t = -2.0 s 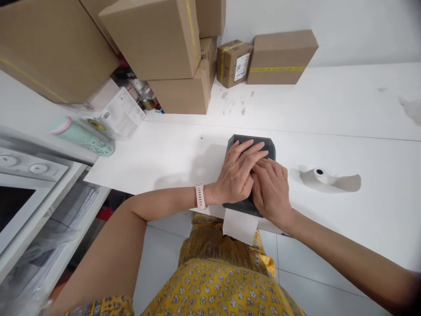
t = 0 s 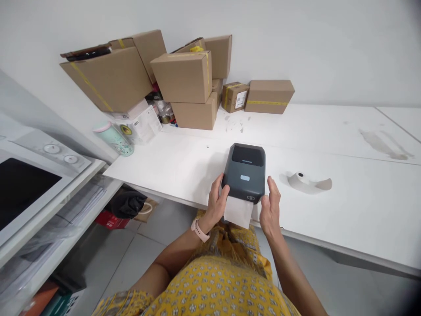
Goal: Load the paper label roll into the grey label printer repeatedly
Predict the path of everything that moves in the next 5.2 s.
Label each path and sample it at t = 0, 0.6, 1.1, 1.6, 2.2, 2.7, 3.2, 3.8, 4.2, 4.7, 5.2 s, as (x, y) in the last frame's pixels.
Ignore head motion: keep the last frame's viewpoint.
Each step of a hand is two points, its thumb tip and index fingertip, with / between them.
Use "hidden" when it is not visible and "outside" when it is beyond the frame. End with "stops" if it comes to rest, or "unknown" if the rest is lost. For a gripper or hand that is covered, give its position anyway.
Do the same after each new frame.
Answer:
grey label printer: (245, 172) (246, 168) (249, 153) stops
wide white label roll: (238, 212) (238, 212) (238, 212) (243, 169) (279, 164) (275, 163) stops
narrow white label roll: (299, 180) (299, 180) (299, 180) (299, 180) (299, 180) (299, 180) (314, 169) (249, 175) (245, 174) stops
left hand: (227, 186)/(223, 173) (226, 159)/(224, 148) (229, 169)/(228, 162) (228, 169)/(228, 166) stops
right hand: (263, 197)/(269, 180) (270, 160)/(278, 137) (263, 129)/(272, 111) (238, 174)/(233, 158) (279, 166)/(277, 150) (307, 171)/(299, 166) (302, 172)/(297, 167) (239, 171)/(239, 169) unknown

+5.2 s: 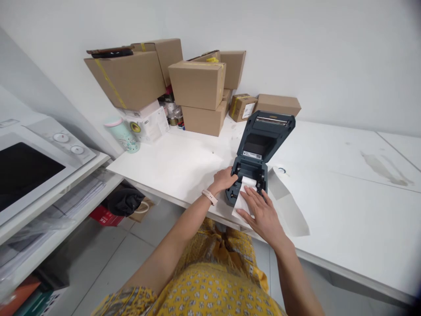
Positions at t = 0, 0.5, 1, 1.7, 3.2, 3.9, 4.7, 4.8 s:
grey label printer: (255, 161) (255, 160) (255, 160) (255, 160) (252, 179) stops
narrow white label roll: (249, 183) (248, 182) (247, 182) (247, 183) (246, 212) (246, 212) (246, 216) (244, 216)
left hand: (235, 176)/(234, 172) (237, 176)/(235, 174) (238, 176)/(236, 173) (239, 177)/(235, 173) (233, 184)/(224, 171) (238, 185)/(227, 172) (247, 214)/(241, 225) (239, 211)/(236, 224)
right hand: (238, 210)/(238, 190) (242, 209)/(240, 195) (242, 210)/(241, 198) (242, 213)/(240, 197) (262, 200)/(254, 188) (264, 200)/(256, 189) (260, 198)/(252, 188) (257, 195)/(250, 188)

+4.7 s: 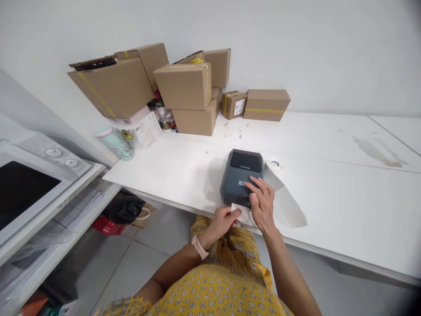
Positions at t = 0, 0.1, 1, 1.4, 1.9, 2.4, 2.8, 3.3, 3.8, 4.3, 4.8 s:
grey label printer: (242, 177) (241, 177) (246, 167) (246, 160) (246, 160) (247, 159) (247, 159) (247, 159) (246, 159) (247, 151) (246, 154)
wide white label roll: (274, 168) (274, 168) (274, 168) (274, 168) (274, 168) (274, 168) (274, 168) (273, 169) (274, 163) (240, 167) (240, 170)
narrow white label roll: (241, 213) (240, 214) (241, 181) (241, 180) (242, 180) (318, 187) (300, 191) stops
left hand: (241, 211)/(237, 223) (233, 209)/(232, 222) (227, 174)/(224, 163) (232, 175)/(227, 160) (227, 175)/(229, 161) stops
right hand: (252, 194)/(244, 185) (250, 192)/(243, 185) (272, 160)/(275, 145) (243, 169)/(240, 170) (241, 180)/(237, 178) (312, 188)/(317, 181) (308, 191)/(311, 181) (274, 174)/(274, 160) (268, 165)/(268, 153) (239, 177)/(236, 161) (235, 174)/(233, 161)

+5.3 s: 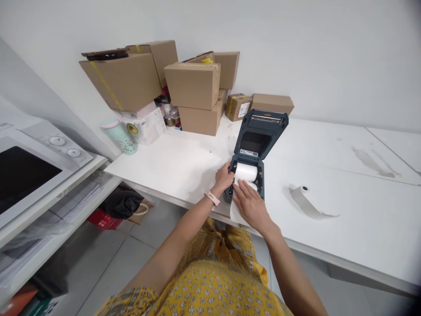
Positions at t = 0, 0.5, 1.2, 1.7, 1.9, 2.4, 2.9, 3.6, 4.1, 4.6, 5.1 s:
grey label printer: (252, 157) (251, 157) (251, 157) (251, 157) (252, 157) (249, 160) (248, 175) stops
wide white label roll: (247, 173) (247, 173) (247, 173) (247, 173) (247, 173) (247, 173) (247, 173) (247, 173) (247, 173) (242, 217) (243, 212)
left hand: (231, 173)/(235, 162) (231, 173)/(235, 162) (231, 173)/(235, 162) (238, 177)/(234, 166) (242, 188)/(234, 173) (241, 197)/(233, 175) (236, 201)/(224, 178) (272, 187)/(278, 164) (224, 187)/(224, 188) (244, 210)/(241, 216) (220, 194)/(220, 189)
right hand: (235, 196)/(233, 185) (232, 198)/(230, 185) (233, 200)/(230, 188) (232, 202)/(229, 189) (243, 200)/(237, 193) (289, 106)/(275, 110) (257, 199)/(254, 185) (258, 207)/(253, 193) (271, 200)/(259, 186) (265, 195)/(256, 184) (249, 188)/(244, 185)

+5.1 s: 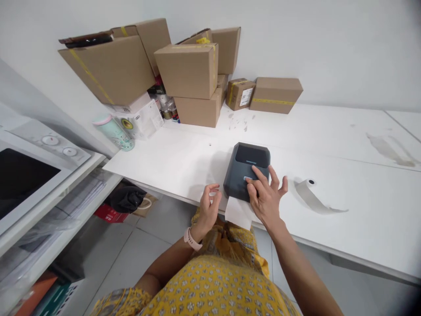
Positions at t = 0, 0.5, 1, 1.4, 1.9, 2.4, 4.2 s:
grey label printer: (248, 172) (248, 175) (250, 172) (251, 156) (252, 148) (253, 148) (251, 154)
wide white label roll: (239, 213) (239, 213) (239, 213) (239, 213) (246, 171) (246, 167) (277, 172)
narrow white label roll: (309, 188) (309, 188) (309, 188) (309, 188) (309, 188) (309, 188) (259, 168)
left hand: (218, 192)/(218, 186) (230, 184)/(227, 171) (227, 178)/(227, 166) (234, 164)/(233, 154) (233, 170)/(231, 166) stops
right hand: (249, 185)/(244, 182) (271, 196)/(273, 180) (273, 196)/(276, 176) (281, 125)/(299, 100) (243, 158)/(243, 148) (246, 176)/(237, 156) (257, 167)/(254, 159)

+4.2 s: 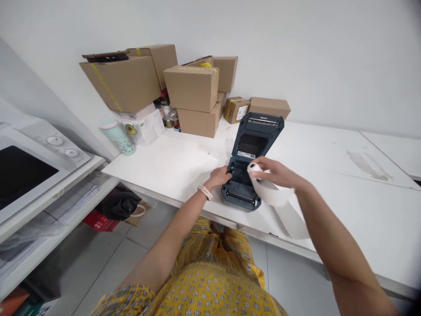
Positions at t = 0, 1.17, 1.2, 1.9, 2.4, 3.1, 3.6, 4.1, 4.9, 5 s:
grey label printer: (248, 162) (248, 160) (248, 160) (249, 159) (249, 159) (249, 162) (246, 173) (245, 176) stops
narrow white label roll: (255, 171) (239, 179) (238, 179) (241, 179) (241, 179) (239, 206) stops
left hand: (230, 175)/(230, 172) (229, 175)/(230, 172) (229, 175)/(230, 172) (234, 176)/(231, 176) (236, 175)/(231, 176) (240, 201)/(223, 177) (240, 203)/(219, 179) (236, 195)/(218, 177) (226, 198)/(222, 196) (235, 206)/(234, 213)
right hand: (253, 172)/(251, 166) (238, 188)/(235, 185) (237, 191)/(235, 186) (233, 201)/(234, 191) (233, 201)/(234, 191) (285, 120)/(283, 110) (261, 183)/(258, 169) (250, 205)/(248, 192) (264, 207)/(262, 188) (260, 207)/(257, 189)

